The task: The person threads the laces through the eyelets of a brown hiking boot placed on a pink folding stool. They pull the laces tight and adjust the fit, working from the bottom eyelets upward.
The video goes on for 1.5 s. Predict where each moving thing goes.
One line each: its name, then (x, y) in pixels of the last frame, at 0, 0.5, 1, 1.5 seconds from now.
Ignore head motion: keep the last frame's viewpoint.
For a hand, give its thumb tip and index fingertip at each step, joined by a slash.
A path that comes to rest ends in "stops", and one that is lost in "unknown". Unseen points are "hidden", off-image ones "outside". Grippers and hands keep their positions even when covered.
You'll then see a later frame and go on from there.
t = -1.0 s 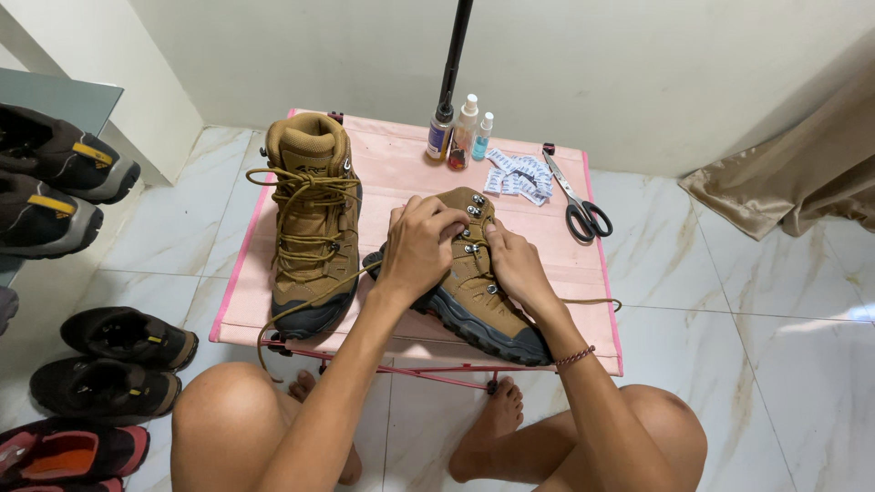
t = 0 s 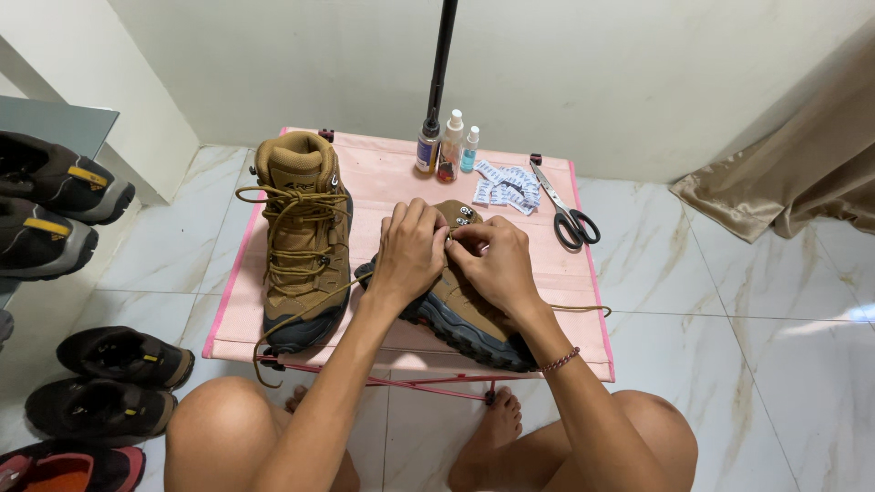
left hand: (447, 232)/(440, 230) (422, 225)/(432, 221) (427, 238)/(438, 235) (426, 238)/(442, 232)

